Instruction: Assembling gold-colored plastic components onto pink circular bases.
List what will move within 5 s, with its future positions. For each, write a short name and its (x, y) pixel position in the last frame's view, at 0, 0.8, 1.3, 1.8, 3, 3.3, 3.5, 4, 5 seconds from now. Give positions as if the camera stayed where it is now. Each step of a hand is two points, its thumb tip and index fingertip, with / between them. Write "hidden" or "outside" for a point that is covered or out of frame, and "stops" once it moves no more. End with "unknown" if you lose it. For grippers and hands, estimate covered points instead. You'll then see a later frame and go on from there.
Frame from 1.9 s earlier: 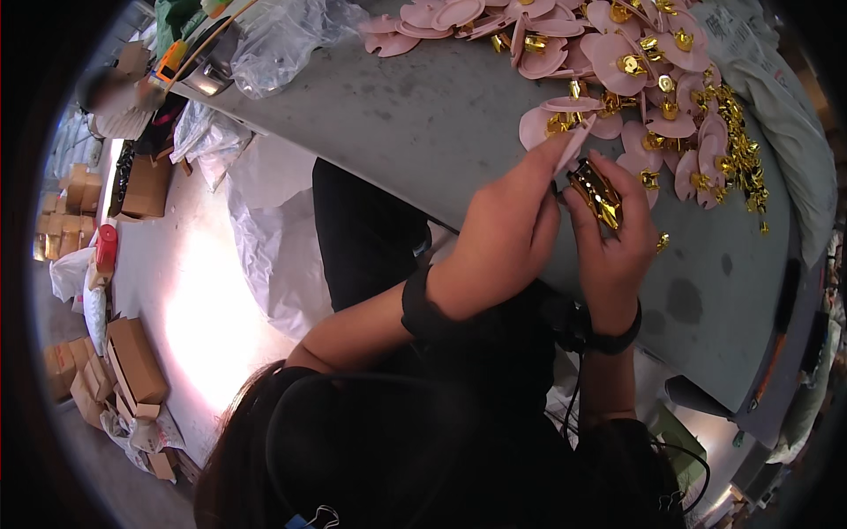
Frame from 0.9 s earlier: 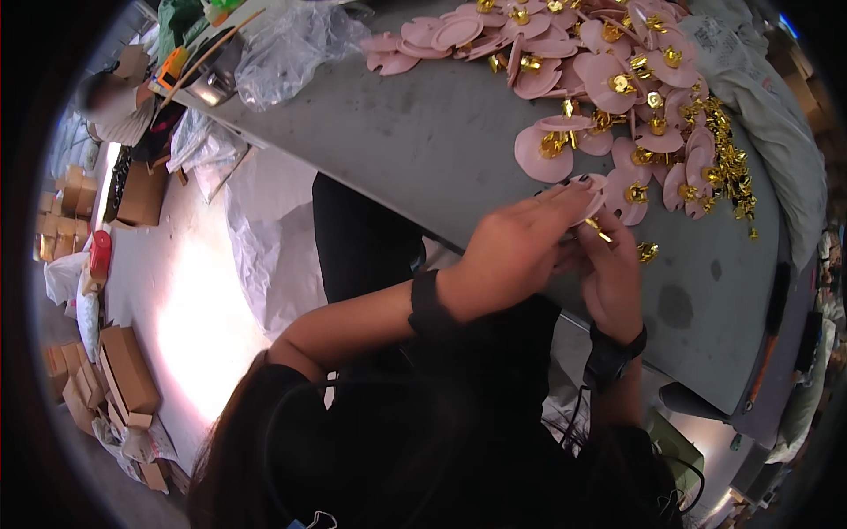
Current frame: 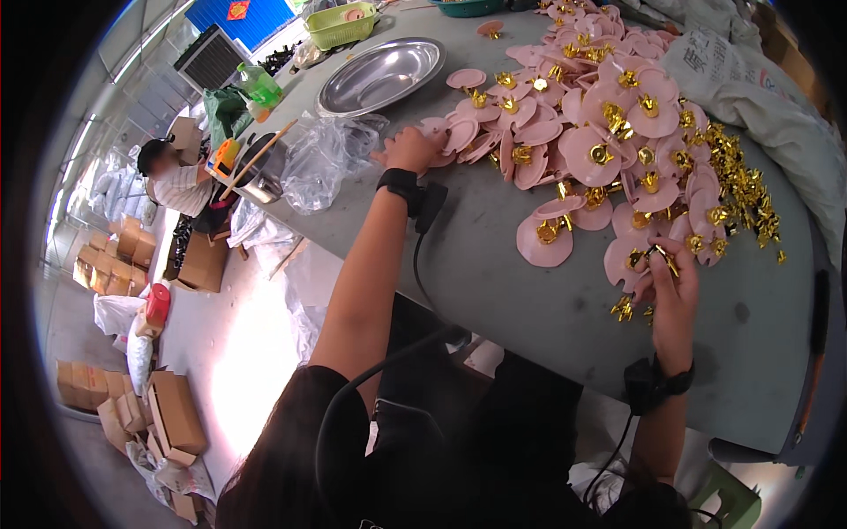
pink notched disc: (426, 136) (601, 237) (622, 244) (605, 216) hidden hidden hidden hidden hidden
gold plastic stem: (664, 261) (623, 272) (633, 276) (614, 240) hidden hidden hidden hidden hidden
pink notched disc: hidden hidden hidden hidden (395, 133) (441, 194) (443, 212) stops
left hand: (441, 138)/(413, 131) (591, 261)/(605, 222) (601, 282)/(616, 239) (587, 241)/(597, 213) (385, 134)/(384, 137) (433, 191)/(433, 177) (444, 220)/(441, 189) (411, 161)/(395, 135) (430, 187)/(418, 153)
right hand: (660, 256)/(653, 243) (603, 273)/(623, 248) (609, 275)/(634, 249) (619, 264)/(613, 250) (641, 259)/(632, 243) stops

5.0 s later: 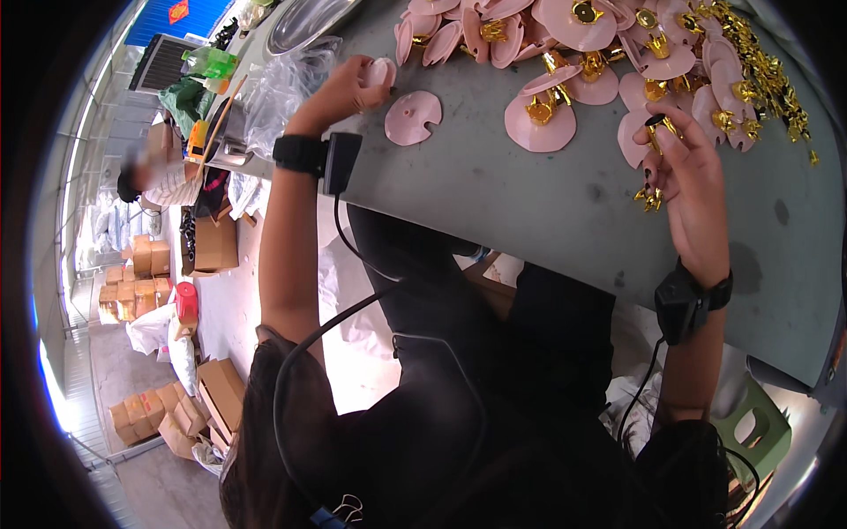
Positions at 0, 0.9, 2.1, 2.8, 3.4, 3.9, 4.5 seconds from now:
gold plastic stem: hidden (653, 129) (583, 169) (570, 140) (557, 117) hidden hidden
pink notched disc: (413, 118) (420, 113) (566, 133) (600, 139) (558, 84) (573, 74) hidden
pink notched disc: (380, 74) (396, 105) hidden hidden (475, 108) (470, 131) (462, 131)
pink notched disc: (373, 73) (390, 103) hidden hidden (458, 118) (442, 118) (449, 129)
left hand: (393, 95)/(373, 66) (411, 124)/(405, 87) (557, 173)/(555, 114) (585, 197)/(616, 156) (515, 100)/(517, 79) (479, 98)/(480, 69) (456, 96)/(466, 77)

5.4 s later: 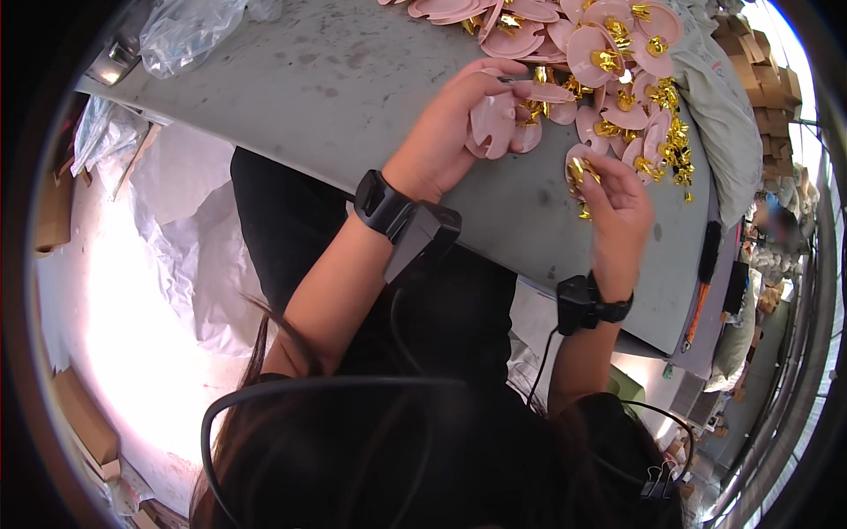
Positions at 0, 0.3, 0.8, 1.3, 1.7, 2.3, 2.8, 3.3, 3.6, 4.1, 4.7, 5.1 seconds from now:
pink notched disc: (494, 124) (498, 130) (503, 127) (506, 118) (516, 96) (536, 135) (553, 160) (700, 45) (667, 30) (667, 30) hidden hidden
pink notched disc: (483, 124) (488, 135) (496, 136) (501, 134) (512, 98) (529, 138) (541, 160) (469, 109) (466, 103) (470, 109) (496, 121) (499, 131)
gold plastic stem: (580, 171) (517, 134) (540, 125) (540, 129) (545, 134) (560, 144) (566, 164) (697, 55) (679, 40) (679, 40) hidden hidden
gold plastic stem: (585, 210) (585, 210) (585, 210) (585, 210) (585, 210) (585, 210) (585, 210) (585, 210) (585, 210) (585, 210) (573, 162) (531, 133)
left hand: (493, 79)/(517, 68) (508, 89)/(542, 78) (512, 88)/(545, 72) (518, 93)/(546, 73) (535, 111)/(561, 81) (543, 157)/(567, 111) (564, 179)/(588, 125) (468, 66)/(486, 55) (460, 58)/(481, 47) (464, 64)/(490, 52) (501, 70)/(539, 69) (516, 83)/(551, 85)
right hand: (579, 177)/(586, 154) (530, 137)/(529, 120) (558, 127)/(552, 117) (556, 128)/(545, 114) (556, 129)/(549, 120) (555, 144)/(546, 140) (564, 156)/(548, 153) (705, 69)/(685, 62) (657, 130)/(649, 129) (603, 210)/(609, 200) (572, 176)/(585, 149) (522, 155)/(538, 117)

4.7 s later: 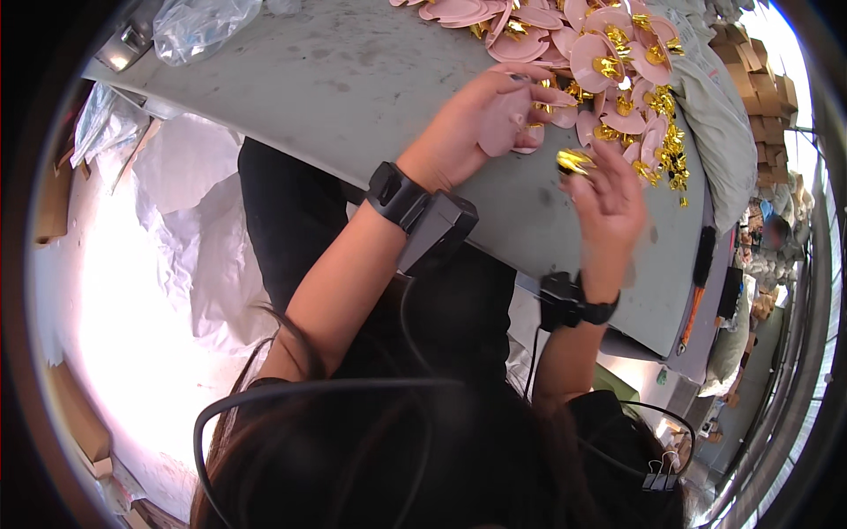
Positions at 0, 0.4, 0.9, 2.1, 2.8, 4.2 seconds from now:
pink notched disc: (503, 122) (505, 131) (548, 118) (667, 41) hidden hidden
gold plastic stem: (574, 163) (534, 133) hidden (677, 48) hidden hidden
handful of gold stems: hidden hidden hidden hidden (661, 128) (630, 205)
left hand: (510, 73)/(544, 74) (524, 86)/(555, 89) (562, 133)/(563, 94) (483, 82)/(494, 68) (450, 87)/(456, 81) outside
right hand: (573, 176)/(586, 151) (526, 155)/(542, 119) (546, 136)/(538, 128) (689, 68)/(689, 59) (654, 133)/(676, 136) (643, 199)/(648, 191)

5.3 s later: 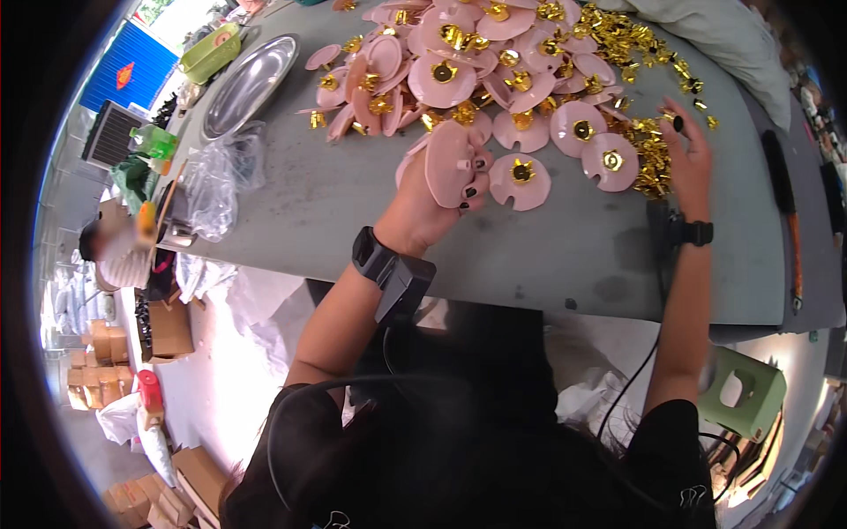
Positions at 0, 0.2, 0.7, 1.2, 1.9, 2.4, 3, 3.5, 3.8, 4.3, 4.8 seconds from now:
pink notched disc: (450, 164) (486, 164) (507, 186) (524, 161) outside hidden hidden hidden hidden hidden hidden
gold plastic stem: (675, 123) (620, 134) (531, 177) (533, 179) outside hidden hidden hidden hidden hidden hidden
gold plastic stem: hidden hidden hidden hidden hidden hidden hidden (681, 132) (679, 133) (680, 142) (667, 141)
left hand: (454, 137)/(478, 146) (473, 130)/(517, 145) (494, 145)/(530, 125) (520, 179)/(524, 127) (484, 144)/(485, 103) (481, 138)/(494, 128) (425, 142)/(437, 130) (341, 122)/(326, 107) (336, 118)/(330, 112) (337, 68)/(332, 58) (334, 76)/(335, 68)
right hand: (658, 125)/(662, 108) (614, 142)/(616, 117) (526, 197)/(518, 162) (532, 191)/(522, 142) (516, 11)/outside (600, 116)/(607, 96) (650, 139)/(653, 135) (665, 125)/(669, 123) (665, 126)/(669, 124) (660, 123)/(668, 120) (653, 129)/(660, 126)

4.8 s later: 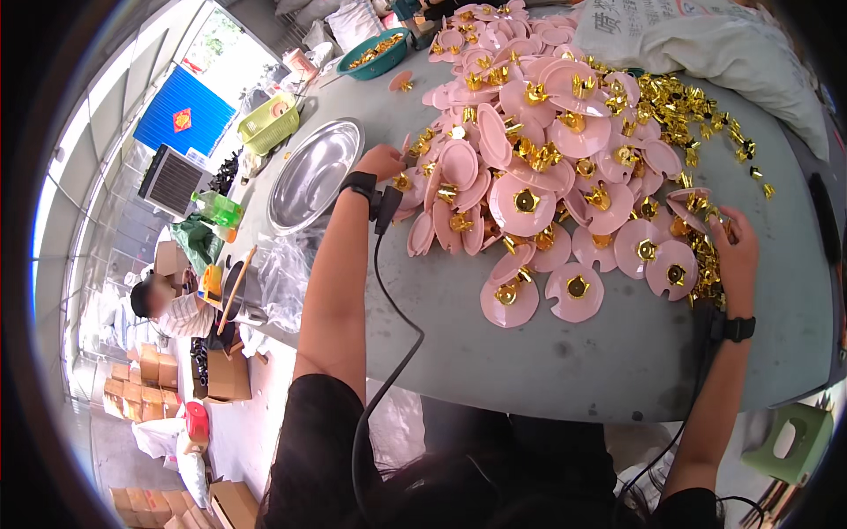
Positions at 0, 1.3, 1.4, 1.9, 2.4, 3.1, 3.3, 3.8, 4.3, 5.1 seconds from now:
gold plastic stem: (728, 229) (721, 220) (724, 220) (719, 223) (714, 220) (712, 222) (712, 223) (711, 211) (706, 209) (634, 262)
pink notched disc: hidden hidden hidden hidden hidden (485, 184) (470, 196) (425, 166) (435, 172) (607, 261)
left hand: (402, 168)/(400, 157) (444, 187)/(435, 155) (469, 193)/(465, 161) (534, 128)/(540, 135) (484, 173)/(484, 147) (486, 184)/(476, 171) (470, 185)/(468, 163) (468, 186)/(446, 170) (460, 178)/(441, 160) (613, 261)/(624, 237)
right hand: (716, 219)/(722, 211) (707, 215)/(712, 211) (707, 215)/(714, 211) (703, 218)/(710, 211) (698, 216)/(707, 212) (698, 220)/(707, 214) (697, 219)/(706, 213) (698, 218)/(708, 198) (699, 218)/(707, 200) (631, 281)/(636, 243)

